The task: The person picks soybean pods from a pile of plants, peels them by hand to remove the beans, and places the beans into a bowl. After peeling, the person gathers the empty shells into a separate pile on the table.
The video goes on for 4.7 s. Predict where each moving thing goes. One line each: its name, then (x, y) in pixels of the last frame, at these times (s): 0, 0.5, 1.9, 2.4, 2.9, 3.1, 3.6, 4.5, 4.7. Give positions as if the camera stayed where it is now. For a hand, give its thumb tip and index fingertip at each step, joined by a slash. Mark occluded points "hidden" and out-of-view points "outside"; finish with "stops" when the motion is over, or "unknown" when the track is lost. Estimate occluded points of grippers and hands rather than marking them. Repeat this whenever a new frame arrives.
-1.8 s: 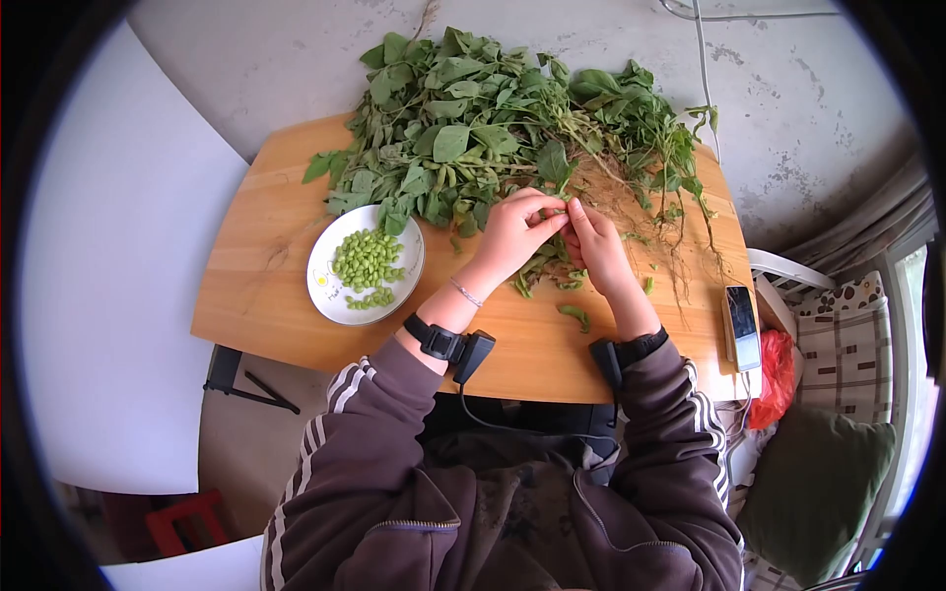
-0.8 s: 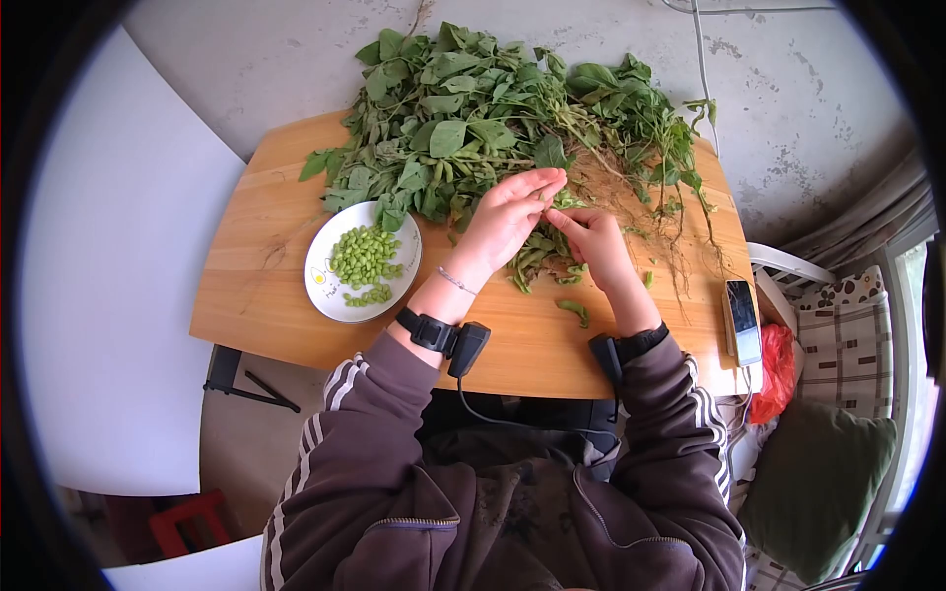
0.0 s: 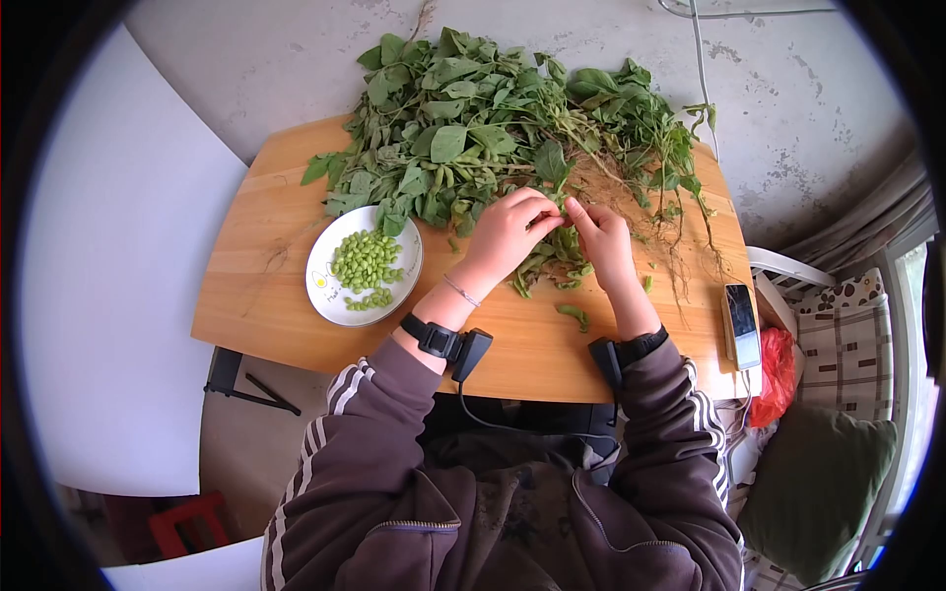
left hand: (558, 220)/(551, 214) (560, 220)/(550, 210) (556, 232)/(539, 235) (547, 212)/(539, 232) (543, 206)/(538, 212) (533, 192)/(538, 194) (551, 206)/(554, 195) stops
right hand: (567, 204)/(569, 227) (565, 206)/(569, 224) (558, 214)/(564, 229) (559, 217)/(563, 222) (541, 245)/(547, 241) (558, 218)/(561, 212) (565, 212)/(564, 197) (562, 218)/(562, 207) (562, 216)/(561, 206)

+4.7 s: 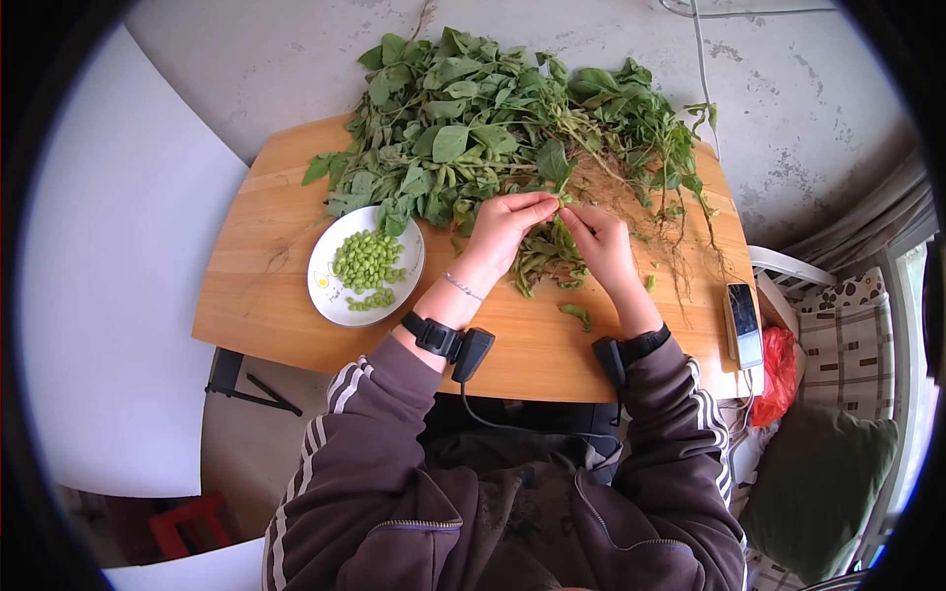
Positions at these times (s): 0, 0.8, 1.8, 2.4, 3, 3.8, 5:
left hand: (550, 204)/(555, 197) (555, 209)/(557, 199) (551, 204)/(552, 198) (559, 207)/(554, 205) (556, 206)/(556, 202) (535, 185)/(541, 190) (513, 181)/(533, 176)
right hand: (564, 215)/(564, 205) (567, 210)/(570, 204) (563, 217)/(557, 225) (566, 218)/(566, 213) (564, 218)/(565, 213) (579, 204)/(584, 216) (564, 162)/(514, 165)

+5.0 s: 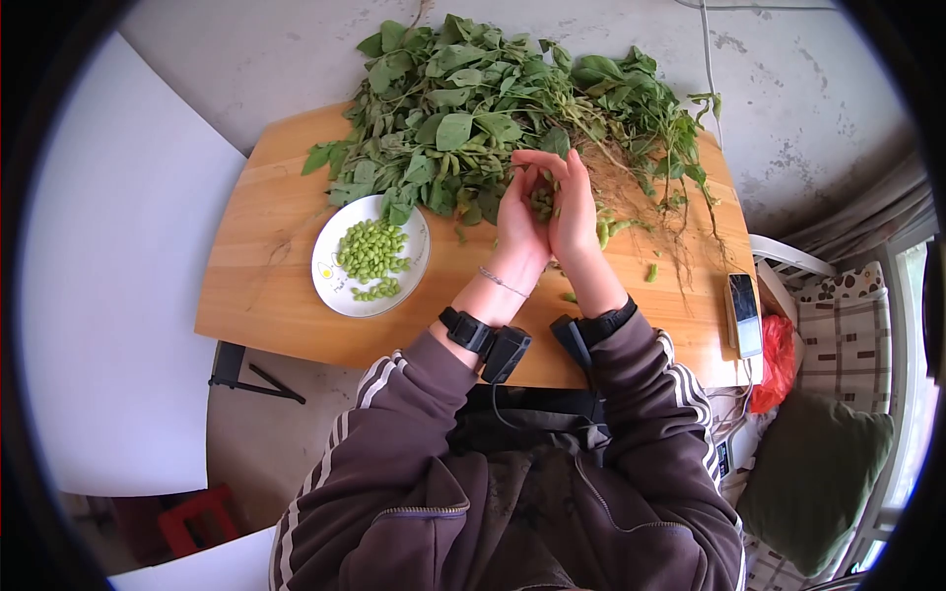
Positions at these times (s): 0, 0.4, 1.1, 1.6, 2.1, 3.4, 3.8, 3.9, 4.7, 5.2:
handful of shelled green soybeans: (542, 197) (539, 203) (529, 207) (455, 226) (385, 248) hidden hidden hidden hidden hidden
left hand: (519, 171)/(538, 166) (518, 174)/(537, 169) (509, 179)/(521, 178) (379, 188)/(381, 218) (365, 213)/(368, 213) (518, 112)/(549, 89) (549, 128)/(566, 110) (507, 105)/(550, 84) (535, 104)/(524, 81) (381, 447)/(124, 198)
right hand: (571, 154)/(521, 156) (557, 156)/(515, 155) (543, 170)/(539, 137) (579, 164)/(562, 146) (568, 169)/(550, 156) (563, 139)/(580, 104) (556, 157)/(544, 116) (566, 143)/(572, 106) (582, 149)/(596, 120) (766, 319)/(848, 355)

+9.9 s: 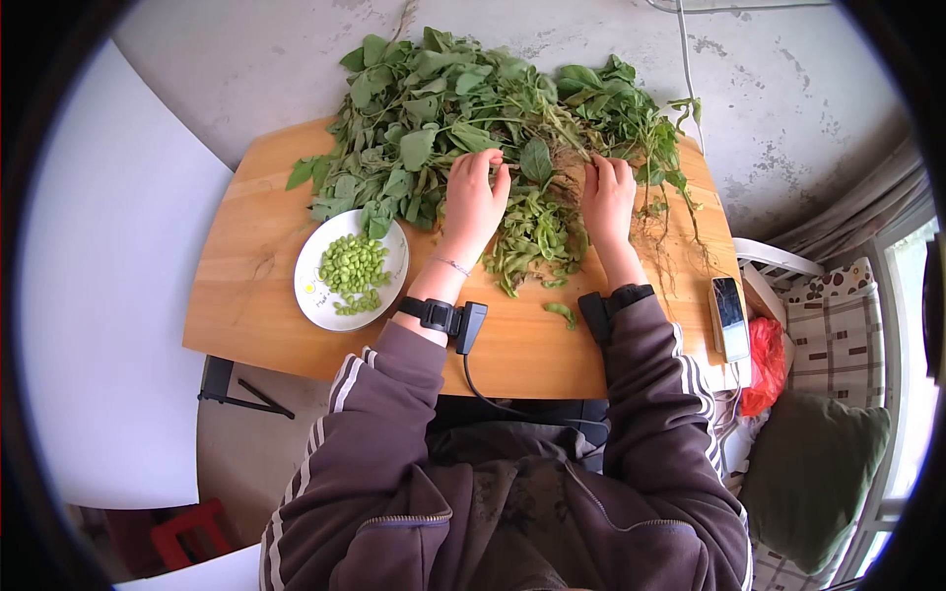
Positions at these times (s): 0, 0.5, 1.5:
leafy soybean plant: (511, 114) (497, 123) (490, 136)
right hand: (589, 167)/(595, 154) (581, 174)/(579, 163) (577, 181)/(574, 173)

